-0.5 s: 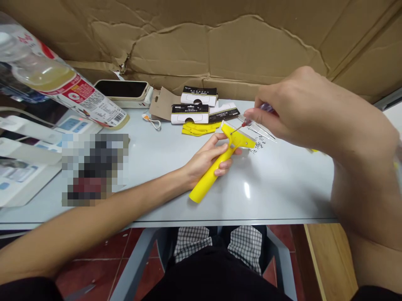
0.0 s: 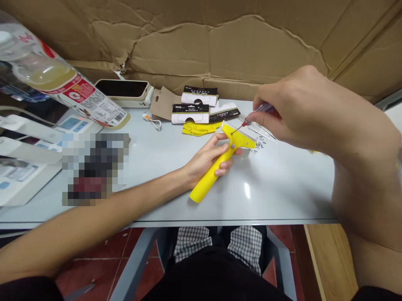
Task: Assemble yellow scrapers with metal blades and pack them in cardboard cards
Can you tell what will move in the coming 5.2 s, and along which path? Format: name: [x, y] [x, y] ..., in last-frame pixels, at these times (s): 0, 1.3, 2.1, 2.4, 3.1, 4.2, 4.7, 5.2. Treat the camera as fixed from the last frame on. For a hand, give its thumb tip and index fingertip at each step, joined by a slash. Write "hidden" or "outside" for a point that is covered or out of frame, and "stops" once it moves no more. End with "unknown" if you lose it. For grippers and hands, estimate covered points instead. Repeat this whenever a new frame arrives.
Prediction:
yellow scraper: [222, 161] [221, 161] [221, 161] [223, 161] [222, 162] [235, 156] [242, 151] [244, 144]
small screwdriver: hidden [253, 117] [258, 132] [283, 142] [305, 152] [313, 156] stops
left hand: [231, 144]/[227, 138] [232, 144]/[227, 138] [232, 144]/[227, 138] [232, 145]/[229, 138] [233, 143]/[233, 146] [220, 124]/[221, 115] [220, 121]/[219, 119] [191, 120]/[194, 105]

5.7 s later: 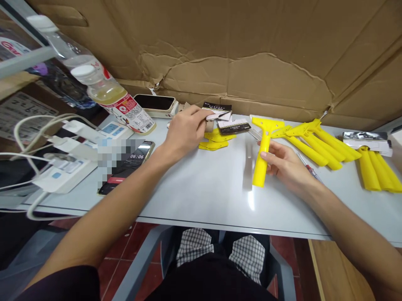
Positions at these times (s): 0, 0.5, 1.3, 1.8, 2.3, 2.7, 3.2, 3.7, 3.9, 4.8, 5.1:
yellow scraper: [264, 148] [287, 131] [283, 135] [276, 142] [271, 147] [268, 151] [264, 152] [241, 173] [240, 173] [252, 168] [249, 161]
black and white cardboard card: [227, 140] [247, 160] [257, 157] [257, 167] [256, 168] [252, 167] [249, 167] [251, 159] [250, 160] [242, 143] [237, 140]
right hand: [257, 154]/[258, 149] [278, 133]/[282, 133] [272, 139]/[274, 139] [275, 138]/[275, 142] [270, 141]/[276, 146] [264, 146]/[270, 146] [273, 139]/[271, 145] [266, 145]/[266, 147] [264, 147]/[262, 147] [242, 173]/[253, 150] [252, 172]/[245, 150]

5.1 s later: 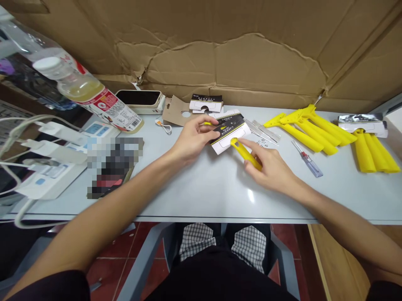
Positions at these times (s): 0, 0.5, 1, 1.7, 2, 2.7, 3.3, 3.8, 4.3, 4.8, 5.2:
yellow scraper: [242, 151] [243, 174] [239, 171] [239, 170] [239, 170] [239, 170] [239, 170] [239, 169] [238, 172] [243, 182] [287, 213]
black and white cardboard card: [229, 131] [239, 144] [239, 140] [235, 141] [235, 141] [235, 141] [235, 141] [235, 141] [235, 148] [232, 168] [274, 199]
left hand: [222, 134]/[216, 125] [227, 141]/[232, 144] [232, 151]/[238, 149] [211, 176]/[212, 157] [210, 174]/[212, 152] [212, 174]/[212, 152] [215, 172]/[216, 150] [215, 171]/[215, 157] unknown
right hand: [247, 163]/[238, 140] [239, 169]/[238, 160] [234, 164]/[236, 150] [263, 180]/[266, 158] [262, 178]/[269, 154] [262, 173]/[269, 155] [258, 169]/[266, 150] [234, 177]/[243, 163] [241, 187]/[242, 170] [245, 183]/[232, 167] [290, 218]/[272, 200]

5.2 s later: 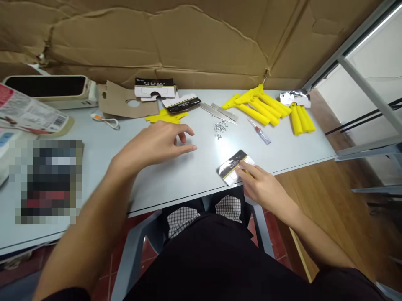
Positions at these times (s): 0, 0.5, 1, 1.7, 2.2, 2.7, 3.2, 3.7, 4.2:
yellow scraper: [246, 176] [305, 160] [302, 104] [294, 109] [300, 114] stops
small screwdriver: [259, 132] [259, 132] [259, 132] [259, 132] [259, 132] [259, 132] [259, 132] [262, 145] [250, 128]
black and white cardboard card: [235, 167] [297, 146] [298, 96] [294, 97] [298, 97] stops
yellow scraper: [249, 111] [249, 111] [249, 111] [249, 111] [248, 111] [228, 125] [203, 142] [208, 147] [207, 147]
left hand: [195, 147]/[192, 139] [197, 144]/[194, 140] [193, 142]/[193, 139] [215, 149]/[216, 146] [230, 134]/[229, 140] [218, 129]/[220, 130] [193, 137]/[193, 132] [200, 141]/[203, 133] [177, 118]/[187, 123]
right hand: [250, 179]/[236, 170] [301, 158]/[296, 147] [301, 103]/[300, 99] [287, 107]/[288, 101] [251, 118]/[256, 118] unknown

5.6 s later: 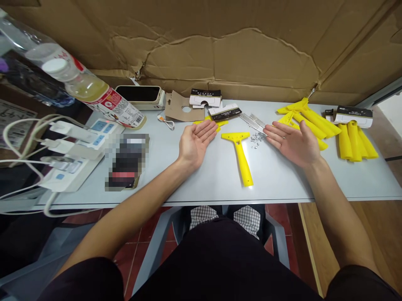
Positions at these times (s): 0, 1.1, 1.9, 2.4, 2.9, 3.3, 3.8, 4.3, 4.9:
yellow scraper: [241, 157] [243, 156] [234, 156] [237, 159] [237, 160] [237, 160] [234, 170] stops
metal scraper blade: [259, 123] [259, 123] [259, 123] [263, 124] [264, 123] [267, 108] [250, 123] [241, 134] [263, 116]
left hand: [197, 122]/[211, 121] [217, 141]/[219, 140] [225, 133]/[229, 137] [225, 135]/[231, 140] [226, 137]/[232, 142] [227, 136]/[232, 142] [231, 141]/[234, 148] [234, 146]/[236, 152] [234, 148]/[234, 154]
right hand: [300, 118]/[268, 121] [242, 160]/[240, 150] [240, 150]/[239, 146] [262, 126]/[260, 124] [264, 122]/[261, 121] [261, 111]/[269, 112] [246, 126]/[251, 123] [240, 136]/[236, 133] [261, 118]/[259, 112]

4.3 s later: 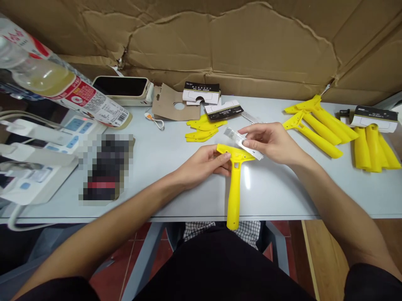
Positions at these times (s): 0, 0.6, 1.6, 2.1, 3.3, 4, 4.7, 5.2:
metal scraper blade: [243, 143] [270, 118] [265, 126] [236, 149] [242, 137] [234, 144] [234, 147] [232, 148]
right hand: [241, 143]/[237, 138] [267, 119]/[265, 113] [264, 134]/[265, 127] [237, 155]/[235, 148] [248, 141]/[252, 143] [241, 146]/[240, 146] [239, 149]/[241, 142] [236, 148]/[239, 146]

